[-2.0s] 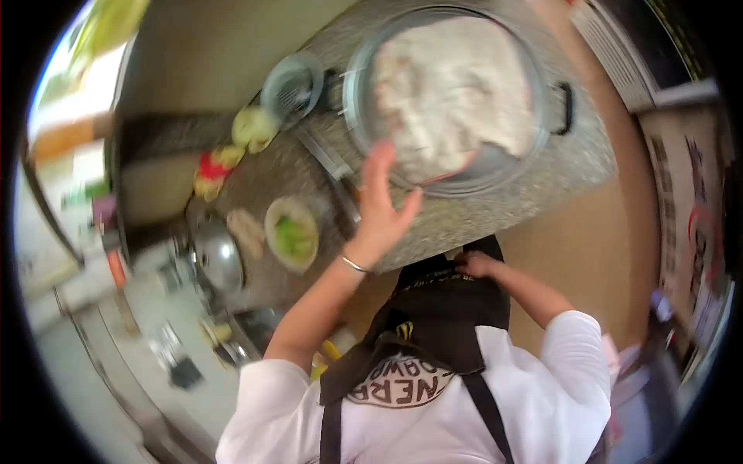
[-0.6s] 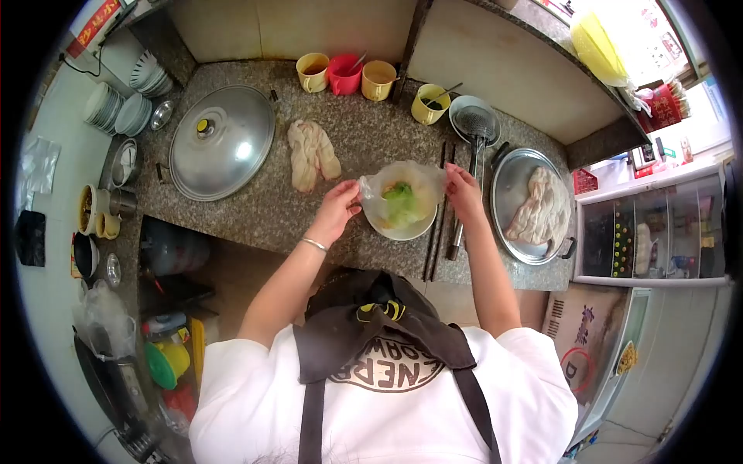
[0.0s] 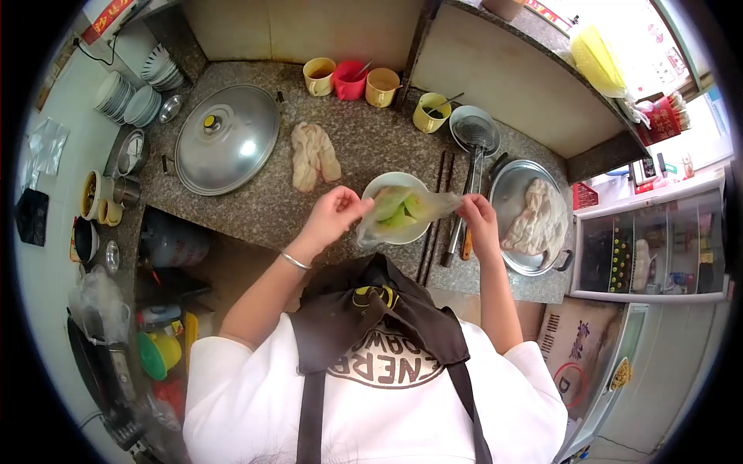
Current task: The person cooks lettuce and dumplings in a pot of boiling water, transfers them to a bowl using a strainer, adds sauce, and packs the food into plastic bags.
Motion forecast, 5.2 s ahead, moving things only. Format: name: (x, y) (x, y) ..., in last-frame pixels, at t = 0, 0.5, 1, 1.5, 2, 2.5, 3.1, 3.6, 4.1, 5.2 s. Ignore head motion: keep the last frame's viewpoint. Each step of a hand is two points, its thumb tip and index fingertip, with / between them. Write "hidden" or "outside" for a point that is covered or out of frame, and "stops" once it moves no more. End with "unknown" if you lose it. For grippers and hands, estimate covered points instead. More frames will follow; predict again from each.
clear plastic bag of lettuce and dumplings: (401, 211) (402, 214) (406, 208) (410, 213) (405, 216) (406, 211) (403, 216) (389, 223) (255, 257) (106, 221)
left hand: (367, 209)/(356, 206) (364, 228)/(359, 233) (396, 192)/(400, 174) (420, 196)/(418, 201) (401, 196)/(404, 193) (397, 193)/(389, 190) (384, 179)/(386, 188) (386, 202)/(378, 197) (217, 295)/(219, 293) (43, 243)/(43, 243)
right hand: (466, 201)/(462, 202) (469, 208)/(469, 200) (470, 203)/(470, 196) (428, 196)/(428, 178) (422, 205)/(419, 198) (426, 182)/(422, 187) (429, 184)/(421, 184) (412, 202)/(409, 201) (247, 214)/(254, 210) (98, 200)/(100, 200)

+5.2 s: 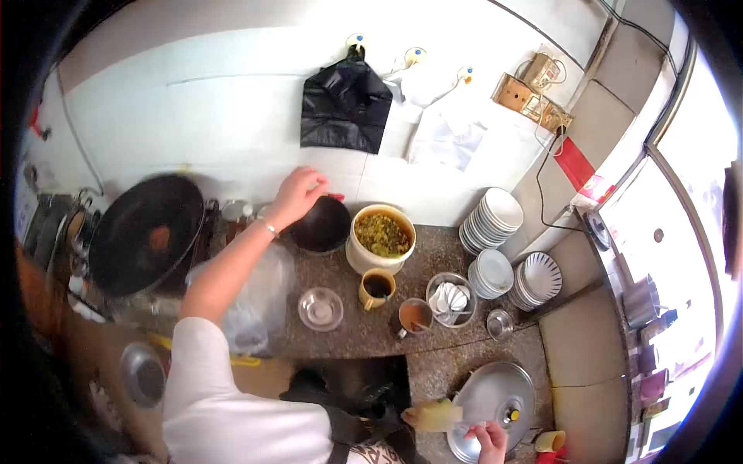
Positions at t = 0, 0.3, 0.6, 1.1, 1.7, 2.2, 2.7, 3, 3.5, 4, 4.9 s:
clear plastic bag of lettuce and dumplings: (434, 415) (424, 390) (408, 386) outside hidden hidden hidden hidden hidden hidden hidden
black plastic bag: (345, 107) (345, 107) (349, 103) (402, 325) hidden hidden hidden hidden hidden hidden hidden
left hand: (325, 187)/(323, 184) (338, 120)/(338, 112) (340, 118)/(339, 111) (407, 388)/(405, 384) unknown
right hand: (477, 430)/(474, 425) (468, 413)/(468, 409) (455, 417)/(459, 414) outside unknown

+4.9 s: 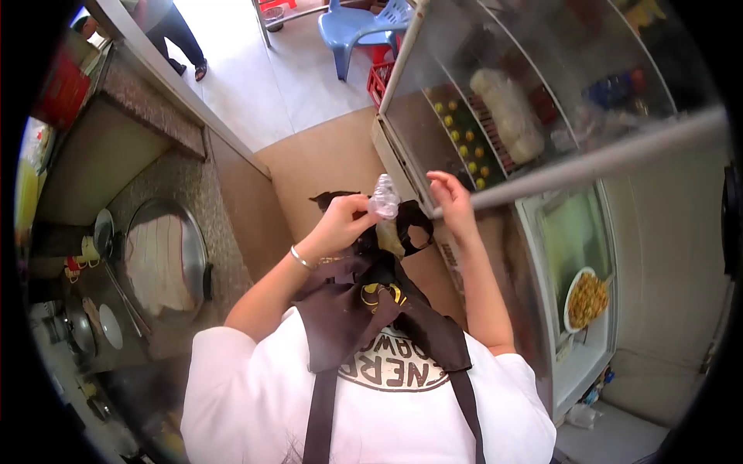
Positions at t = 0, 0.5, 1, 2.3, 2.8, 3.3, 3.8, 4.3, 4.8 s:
clear plastic bag of lettuce and dumplings: (387, 218) (307, 106) (278, 58) hidden (232, 29) (250, 45) hidden hidden hidden
black plastic bag: (389, 229) (329, 102) (289, 49) (221, 31) (239, 19) (257, 38) (209, 33) (187, 49) (132, 58)
chopsticks in a red wrapper: hidden hidden hidden hidden (253, 14) (263, 39) hidden hidden hidden
left hand: (378, 217)/(377, 216) (283, 108)/(284, 103) (269, 60)/(269, 55) (205, 41)/(208, 41) (213, 39)/(217, 38) (215, 39)/(219, 39) (202, 30)/(200, 37) (199, 25)/(192, 32) (175, 18)/(177, 16)
right hand: (426, 194)/(425, 185) (368, 88)/(366, 90) (297, 27)/(294, 26) unknown

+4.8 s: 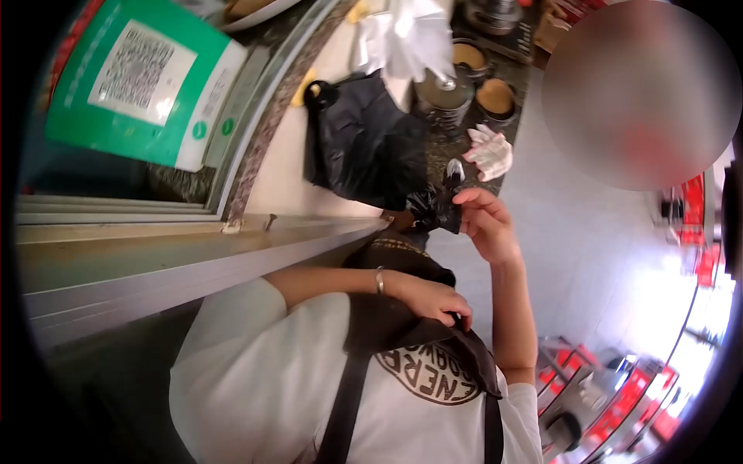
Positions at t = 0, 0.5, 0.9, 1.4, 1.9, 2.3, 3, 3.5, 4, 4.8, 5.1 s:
black plastic bag: (437, 204) (275, 220) (318, 227) (315, 395) hidden hidden hidden hidden hidden hidden hidden
left hand: (452, 325)/(466, 328) (494, 250)/(506, 239) (491, 242)/(488, 219) (455, 296)/(450, 281) (342, 369)/(339, 358) (282, 393)/(281, 383) (183, 309)/(187, 303) (150, 264)/(153, 262) (132, 260)/(135, 259) (113, 253)/(115, 256) (120, 259)/(121, 261)
right hand: (466, 214)/(456, 197) (293, 204)/(272, 196) (294, 217)/(277, 204) unknown

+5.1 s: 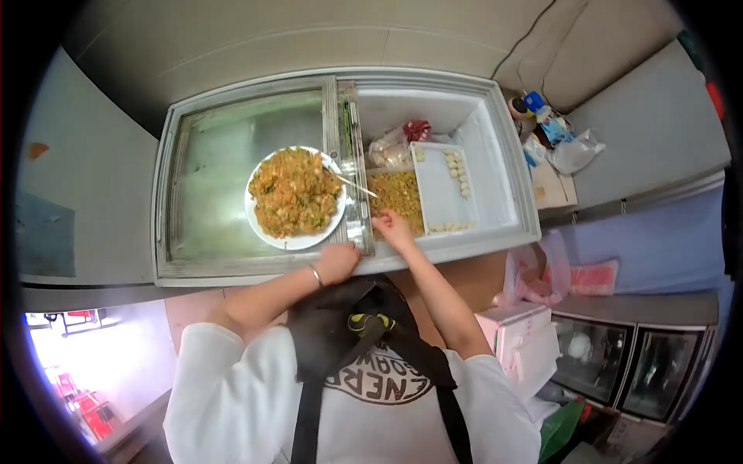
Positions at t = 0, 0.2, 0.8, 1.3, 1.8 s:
sliding glass freezer lid: (255, 176) (261, 174) (341, 167) (426, 158) (418, 159)
right hand: (372, 220)/(380, 215) (355, 212)/(365, 211) (418, 203)/(422, 209) (515, 191)/(529, 174) (501, 184)/(511, 172)

